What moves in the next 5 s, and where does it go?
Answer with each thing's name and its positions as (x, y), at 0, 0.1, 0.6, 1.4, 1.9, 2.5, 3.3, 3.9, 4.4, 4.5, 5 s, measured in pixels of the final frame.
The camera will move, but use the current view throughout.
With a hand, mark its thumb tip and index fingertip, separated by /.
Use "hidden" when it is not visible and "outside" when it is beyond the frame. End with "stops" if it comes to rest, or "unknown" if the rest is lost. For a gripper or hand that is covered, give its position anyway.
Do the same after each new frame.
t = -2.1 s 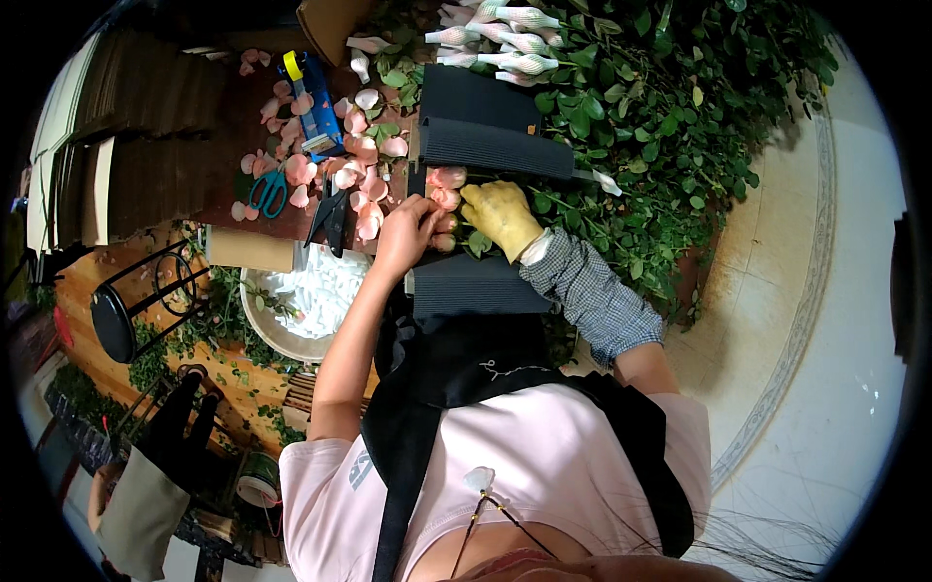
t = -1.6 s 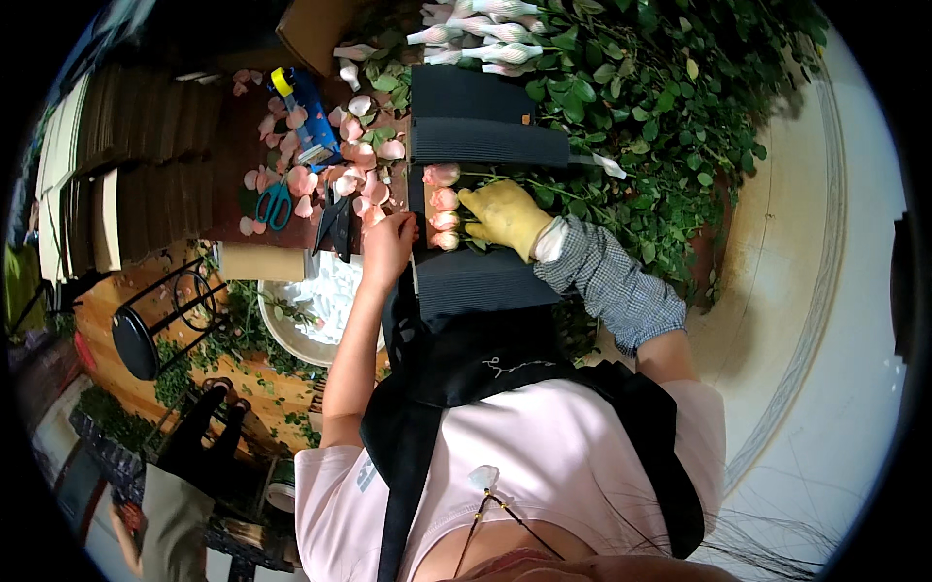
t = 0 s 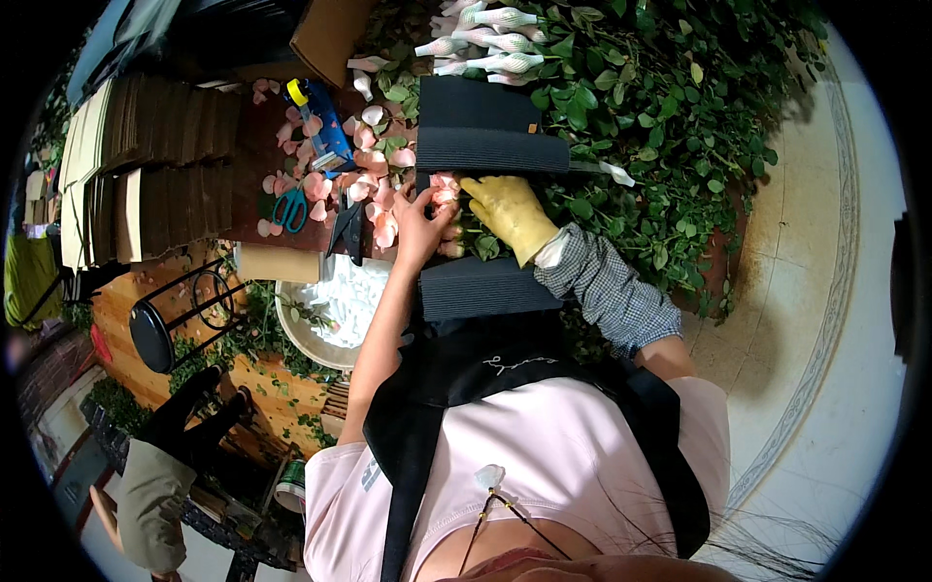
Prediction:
black corrugated wrapping sheet: (485, 134) (485, 134) (485, 134) (485, 134) (485, 134) (522, 92) (479, 263) (487, 301) (487, 301) (491, 300) (481, 246)
brown cardboard divider: hidden hidden hidden hidden hidden hidden (132, 200) (454, 227) (455, 206) (449, 214) (441, 192)
left hand: (454, 208)/(436, 188) (447, 208)/(433, 189) (428, 187)/(424, 181) (416, 225)/(424, 225) (450, 221)/(455, 220) (457, 212)/(458, 213) (148, 207)/(120, 206) (435, 223)/(429, 232) (456, 236)/(454, 243) (476, 290)/(482, 275) (448, 232)/(433, 235)
right hand: (474, 203)/(472, 189) (469, 202)/(465, 183) (471, 204)/(469, 184) (470, 248)/(468, 186) (474, 226)/(458, 190) (627, 159)/(628, 112) (478, 234)/(459, 185) (483, 223)/(468, 197) (464, 244)/(450, 190) (459, 248)/(446, 189) (447, 225)/(438, 194)

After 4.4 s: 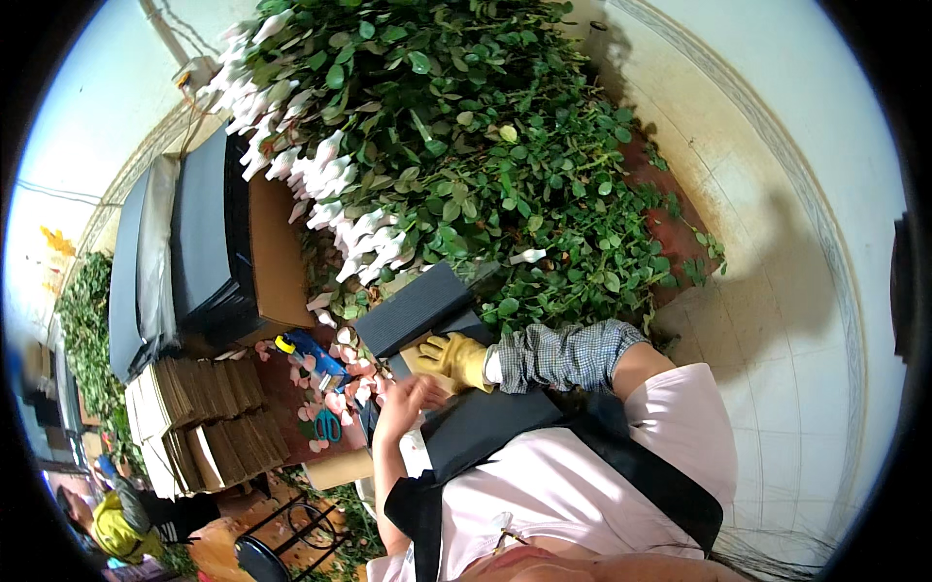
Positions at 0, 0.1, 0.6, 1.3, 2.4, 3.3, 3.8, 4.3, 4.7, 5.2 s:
black corrugated wrapping sheet: (481, 418) (484, 415) (464, 382) (469, 361) (467, 362) (470, 403) stops
brown cardboard divider: (431, 367) (431, 374) (416, 363) (422, 372) (424, 373) (415, 356) stops
pair of long-stemmed roses: hidden hidden hidden (443, 173) (368, 142) (505, 327) (507, 339) (506, 337) (498, 322) (499, 328)
left hand: (433, 387)/(440, 392) (471, 415)/(474, 401) (437, 387)/(430, 395) (442, 394)/(431, 392) (443, 393)/(432, 392) (441, 366)/(444, 354) (451, 383)/(443, 372) (446, 373)/(446, 360) (461, 383)/(457, 368) (459, 393)/(456, 377)
right hand: (457, 388)/(422, 357) (455, 393)/(418, 359) (436, 382)/(416, 365) (469, 183)/(468, 182) (421, 119)/(401, 101) (560, 303)/(559, 298) (552, 311)/(544, 295) (565, 318)/(546, 306) (552, 304)/(546, 296) (555, 317)/(548, 312)

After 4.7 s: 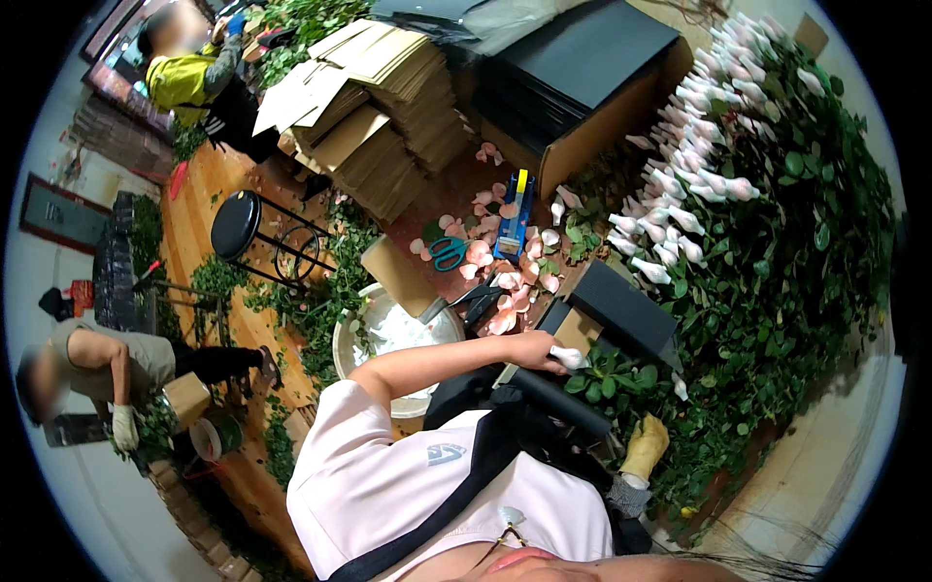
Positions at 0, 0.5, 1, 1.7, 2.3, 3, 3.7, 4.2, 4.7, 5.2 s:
long-stemmed rose: hidden hidden hidden (730, 306) (654, 344) (600, 376) stops
long-stemmed rose: hidden hidden hidden hidden hidden hidden (722, 316) (640, 325) (612, 371) (599, 361)
left hand: (557, 375)/(566, 365) (548, 377)/(561, 369) (530, 362)/(561, 346) (533, 366)/(561, 347) (537, 369)/(560, 345) (542, 357)/(559, 343) (545, 355)/(567, 329) (545, 355)/(566, 328) stops
right hand: (642, 426)/(649, 418) (636, 435)/(640, 428) (618, 427)/(615, 418) (725, 326)/(726, 320) (692, 361)/(687, 344) (682, 376)/(700, 351) (733, 340)/(740, 319) (672, 351)/(669, 356) (630, 395)/(628, 394) (679, 365)/(684, 349)

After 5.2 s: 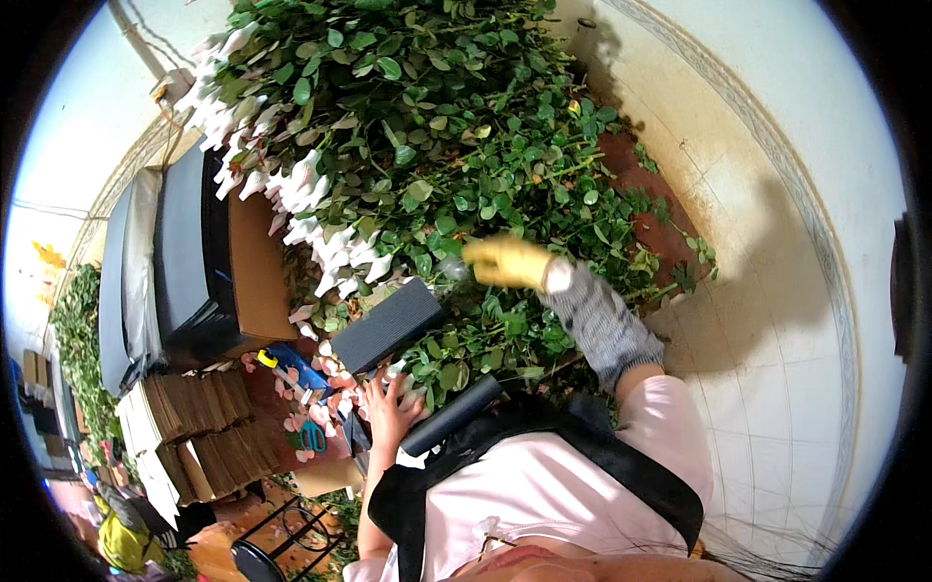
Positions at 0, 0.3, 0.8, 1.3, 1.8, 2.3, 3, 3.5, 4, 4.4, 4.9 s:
pair of long-stemmed roses: (481, 356) (481, 356) (481, 356) (481, 356) (481, 356) (449, 393) (427, 393) stops
long-stemmed rose: (475, 342) (475, 342) (475, 342) (475, 342) (475, 342) (475, 342) (437, 360) (429, 364) (421, 365) stops
long-stemmed rose: (473, 327) (473, 327) (473, 327) (473, 327) (473, 327) (473, 327) (473, 327) (473, 327) (443, 339) (431, 343) (409, 350)
long-stemmed rose: hidden (470, 180) (502, 179) (420, 353) (393, 351) (393, 351) (393, 351) (393, 351) (412, 341) (417, 337) (403, 351)
white mesh bud sleeves: hidden hidden hidden hidden (421, 403) (403, 409) (369, 408) (376, 411) (361, 410) (403, 397) (382, 484)
left hand: (419, 402)/(400, 377) (417, 400)/(402, 374) (427, 394)/(404, 368) (430, 392)/(409, 370) (385, 408)/(386, 403) (379, 415)/(386, 419) (375, 401)/(377, 406) (367, 403)/(366, 404) (358, 402)/(362, 402) (393, 376)/(392, 378) (369, 466)/(369, 463)
right hand: (477, 270)/(465, 257) (479, 196)/(471, 192) (554, 155)/(545, 150) (521, 316)/(500, 305) (509, 318)/(490, 295) (450, 392)/(452, 388) (431, 376)/(435, 366) (431, 365)/(430, 358) (434, 347)/(443, 343) (431, 346)/(437, 342) (432, 402)/(425, 393)

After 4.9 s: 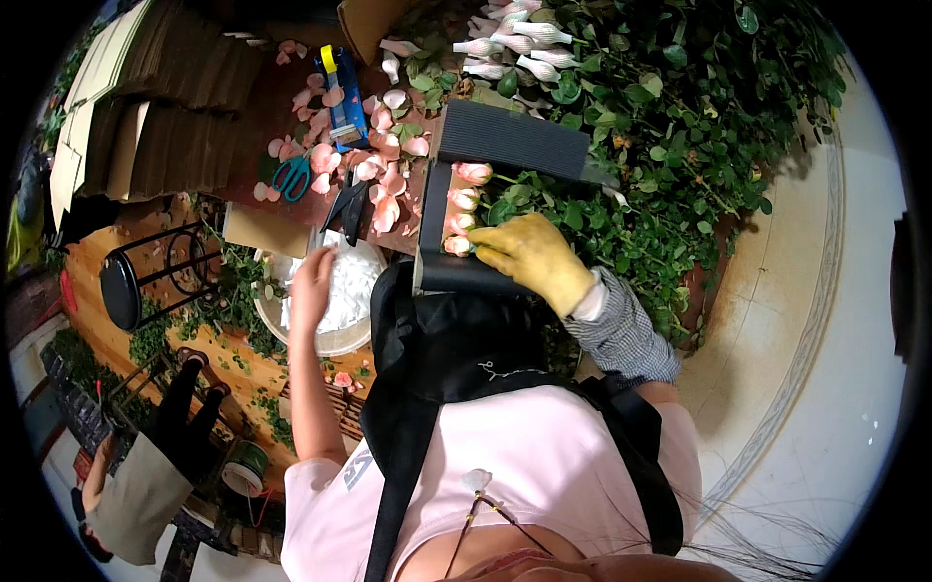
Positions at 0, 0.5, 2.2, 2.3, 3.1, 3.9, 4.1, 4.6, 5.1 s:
black corrugated wrapping sheet: (473, 276) (493, 278) (445, 269) (447, 268) (488, 274) stops
long-stemmed rose: (495, 208) (495, 208) (495, 208) (495, 208) (486, 213) (469, 211) (472, 213) (476, 215) (480, 217)
long-stemmed rose: (510, 185) (510, 185) hidden hidden hidden (485, 194) stops
long-stemmed rose: (515, 180) (515, 180) (515, 180) (515, 180) (515, 180) (515, 180) (504, 179) (485, 178) (487, 184)
left hand: (335, 256)/(333, 250) (453, 253)/(446, 243) (495, 263)/(479, 247) (495, 262)/(480, 246) (486, 247)/(472, 230) (454, 195)/(443, 179) (455, 197)/(444, 180) (445, 197)/(432, 178) (440, 194)/(428, 180)
right hand: (482, 250)/(480, 234) (480, 240)/(493, 240) (486, 234)/(485, 226) (485, 234)/(485, 226) (480, 218)/(482, 203) (481, 205)/(485, 188) (484, 192)/(481, 165) (462, 192)/(463, 169) (516, 309)/(497, 292)

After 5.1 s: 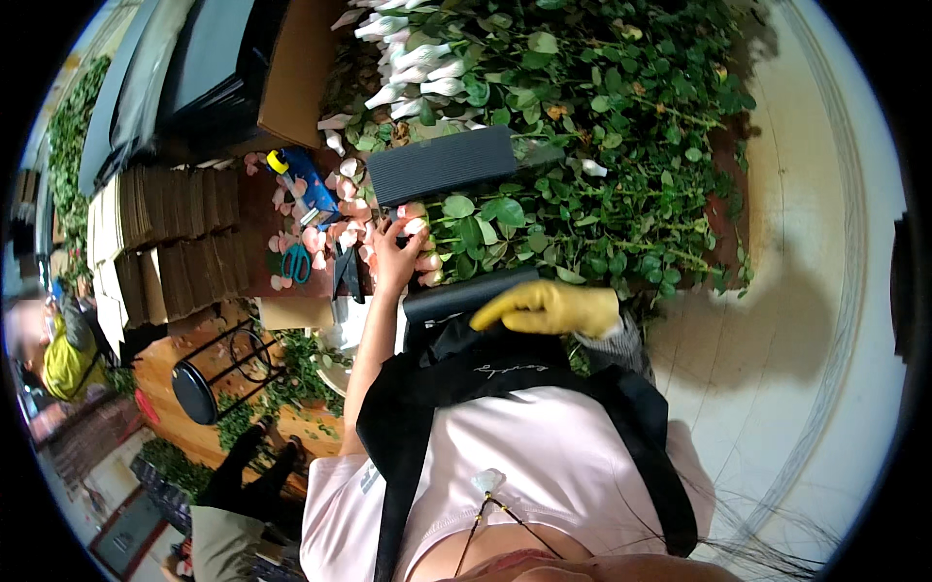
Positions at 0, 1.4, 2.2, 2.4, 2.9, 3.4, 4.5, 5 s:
black corrugated wrapping sheet: (469, 298) (453, 251) (474, 283) (464, 289) (496, 234) stops
brown cardboard divider: hidden (153, 278) (439, 241) (434, 241) (436, 233) (436, 233) (430, 225) (430, 225)
long-stemmed rose: hidden hidden hidden hidden (584, 23) (662, 69) (517, 254) (513, 260)
long-stemmed rose: hidden hidden hidden hidden hidden hidden (563, 67) (606, 174)
left hand: (421, 233)/(408, 224) (169, 292)/(158, 280) (426, 236)/(408, 244) (430, 258)/(408, 253) (449, 295)/(435, 269) (454, 295)/(439, 270) (436, 281)/(439, 262) (435, 275)/(437, 261)
right hand: (501, 316)/(480, 306) (467, 240)/(436, 199) (456, 243)/(438, 207) (443, 249)/(430, 212) (570, 43)/(570, 29) (692, 70)/(685, 66) (559, 91)/(554, 77) (564, 176)/(562, 178)

